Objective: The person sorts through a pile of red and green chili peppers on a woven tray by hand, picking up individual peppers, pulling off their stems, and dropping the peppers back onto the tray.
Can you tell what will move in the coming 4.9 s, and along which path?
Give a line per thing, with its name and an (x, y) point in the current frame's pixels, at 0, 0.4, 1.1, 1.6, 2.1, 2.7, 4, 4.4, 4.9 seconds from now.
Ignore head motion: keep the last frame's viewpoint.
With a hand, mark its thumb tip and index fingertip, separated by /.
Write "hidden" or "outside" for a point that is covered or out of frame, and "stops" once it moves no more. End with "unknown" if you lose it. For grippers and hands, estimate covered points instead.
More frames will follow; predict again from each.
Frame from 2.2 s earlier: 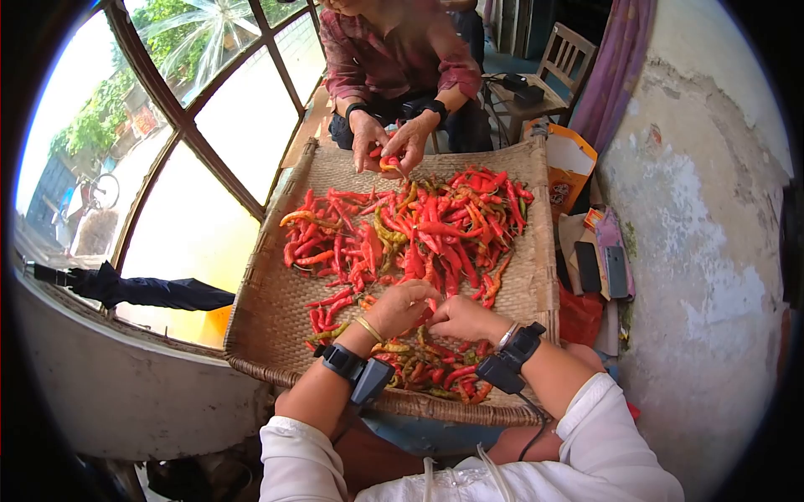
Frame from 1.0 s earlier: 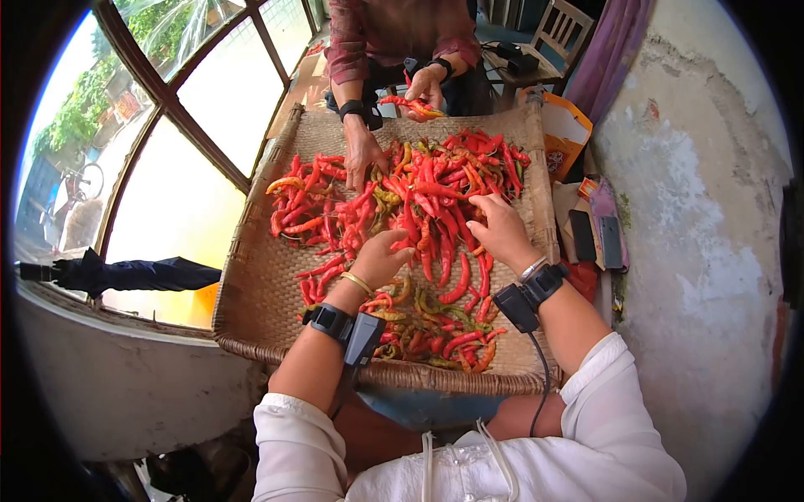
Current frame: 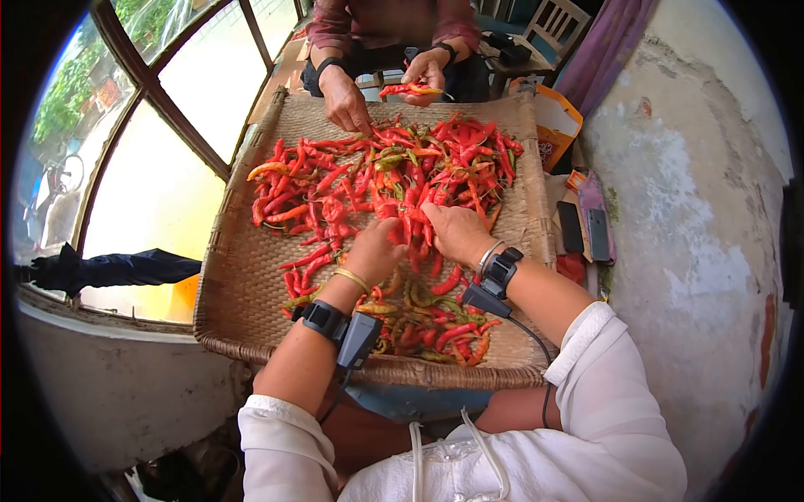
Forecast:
red chili pepper: hidden hidden hidden hidden (428, 291) (432, 256) hidden hidden hidden
red chili pepper: hidden hidden hidden hidden hidden hidden hidden (433, 245) (417, 247)
left hand: (404, 250)/(395, 224) (408, 254)/(402, 231) (410, 268)/(412, 243) (411, 269)/(411, 252) (400, 302)/(403, 285) (426, 273)/(421, 264) (393, 251)/(389, 248) (417, 251)/(417, 248) (380, 229)/(394, 240)
right hand: (441, 229)/(435, 215) (461, 179)/(470, 167) (454, 153)/(461, 127) (446, 251)/(442, 210) (445, 285)/(423, 260) (444, 243)/(429, 232) (436, 274)/(436, 259) (435, 250)/(435, 232) (431, 263)/(430, 249)

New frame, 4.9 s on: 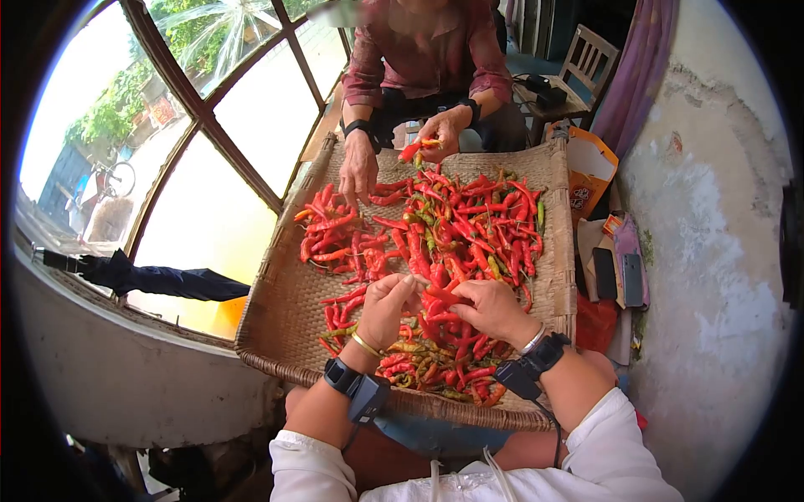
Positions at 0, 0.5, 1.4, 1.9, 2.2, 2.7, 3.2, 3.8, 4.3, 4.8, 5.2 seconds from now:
red chili pepper: hidden hidden (450, 308) (388, 235) hidden hidden hidden hidden hidden hidden hidden
red chili pepper: hidden hidden hidden hidden hidden hidden (445, 313) (449, 260) hidden hidden hidden
left hand: (408, 278)/(420, 288) (436, 293)/(439, 291) (445, 305)/(444, 289) (365, 245)/(364, 234) (425, 288)/(427, 281) (443, 344)/(449, 334) (453, 327)/(452, 313) (412, 283)/(413, 293) (438, 323)/(439, 302) (434, 331)/(429, 321) (430, 317)/(423, 312)
right hand: (453, 310)/(453, 297) (446, 317)/(451, 311) (458, 320)/(463, 313) (460, 304)/(462, 295) (457, 335)/(455, 316) (470, 343)/(467, 333) (451, 313)/(451, 307) (475, 272)/(480, 257) (452, 339)/(447, 312) (449, 340)/(447, 323) (449, 318)/(452, 295)

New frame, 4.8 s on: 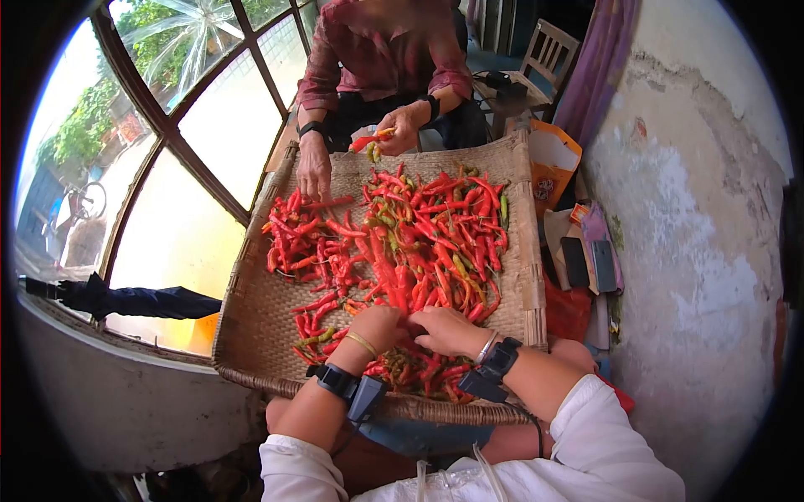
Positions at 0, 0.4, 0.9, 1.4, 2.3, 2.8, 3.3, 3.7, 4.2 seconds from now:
red chili pepper: hidden hidden hidden hidden hidden (414, 285) (340, 230) hidden hidden
left hand: (404, 333)/(398, 323) (398, 318)/(391, 314) (402, 309)/(404, 295) (397, 354)/(398, 345) (353, 259)/(363, 255) (422, 318)/(424, 318) (360, 264)/(360, 254) (408, 333)/(414, 313) (427, 322)/(429, 319)
right hand: (420, 340)/(416, 323) (417, 319)/(418, 296) (439, 339)/(433, 331) (446, 345)/(445, 342) (414, 322)/(418, 326) (415, 301)/(417, 308) (439, 301)/(443, 286) (440, 321)/(438, 312) (418, 308)/(411, 303)

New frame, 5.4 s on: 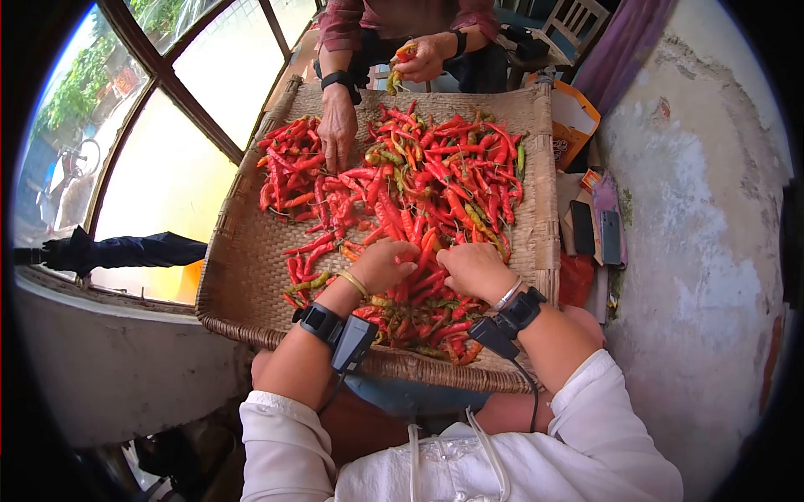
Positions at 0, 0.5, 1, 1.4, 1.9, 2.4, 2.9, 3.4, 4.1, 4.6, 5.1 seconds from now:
red chili pepper: hidden (416, 244) (362, 166) hidden hidden hidden hidden hidden hidden hidden hidden
red chili pepper: hidden hidden (416, 251) (433, 225) (358, 172) hidden hidden hidden hidden hidden hidden
red chili pepper: hidden hidden hidden hidden hidden (409, 267) (376, 203) hidden hidden hidden hidden
left hand: (409, 268)/(413, 249) (419, 257)/(414, 255) (361, 179)/(367, 174) (424, 249)/(430, 260) (366, 194)/(372, 194) (403, 278)/(401, 265) (364, 199)/(364, 182) (417, 263)/(423, 249) (396, 274)/(409, 261) (405, 294)/(408, 282) (361, 197)/(349, 182)
right hand: (453, 274)/(450, 267) (439, 269)/(433, 258) (427, 267)/(426, 266) (427, 248)/(427, 254) (452, 218)/(445, 218) (422, 288)/(412, 263) (434, 241)/(427, 239) (428, 249)/(424, 256) (418, 292)/(410, 284) (428, 279)/(422, 262) (437, 297)/(435, 282)

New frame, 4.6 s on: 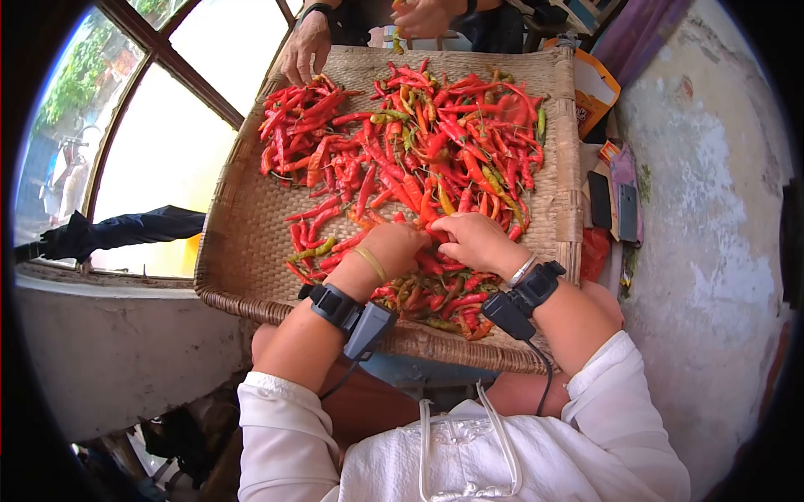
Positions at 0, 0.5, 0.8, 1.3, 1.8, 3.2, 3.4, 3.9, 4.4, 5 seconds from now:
red chili pepper: hidden hidden (442, 234) (445, 226) (449, 215) hidden hidden hidden hidden hidden
left hand: (416, 262)/(420, 250) (369, 156)/(356, 141) (404, 232)/(393, 223) (414, 212)/(409, 209) (440, 229)/(438, 225) (424, 211)/(419, 218) (379, 157)/(386, 163) (410, 270)/(408, 254) (378, 166)/(364, 151) (374, 152)/(368, 136)
right hand: (441, 247)/(435, 228) (451, 266)/(449, 250) (441, 249)/(448, 240) (443, 203)/(452, 216) (448, 195)/(451, 211) (445, 199)/(440, 199) (447, 229)/(449, 213) (458, 233)/(459, 228) (470, 204)/(470, 204) (445, 233)/(444, 218)

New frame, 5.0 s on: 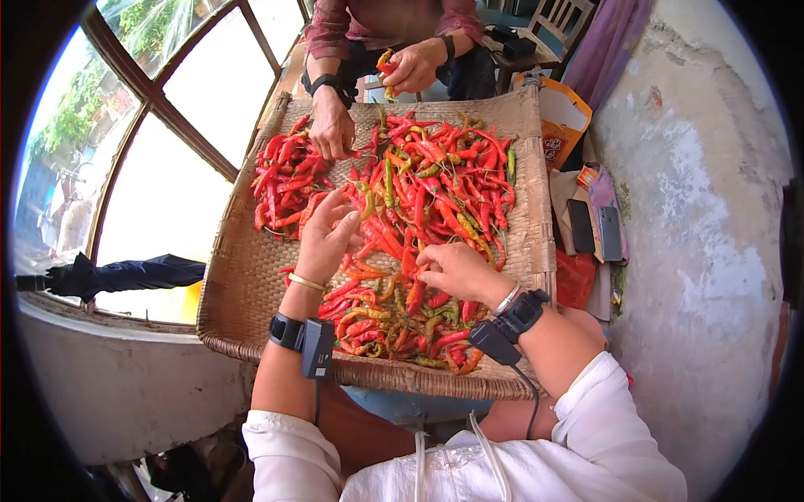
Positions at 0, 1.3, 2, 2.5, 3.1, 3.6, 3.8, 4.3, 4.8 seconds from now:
left hand: (353, 211)/(348, 195) (335, 199)/(335, 191) (369, 221)/(375, 225) (412, 280)/(414, 266) (408, 268)/(420, 257) (412, 265)/(412, 274) (350, 208)/(348, 195) (419, 296)/(420, 279) (415, 265)/(412, 276)
right hand: (424, 278)/(422, 264) (450, 282)/(452, 278) (437, 254)/(440, 245) (447, 269)/(444, 267) (431, 267)/(433, 262) (422, 255)/(426, 248) (432, 291)/(423, 271) (422, 295)/(420, 288) (431, 241)/(429, 232)

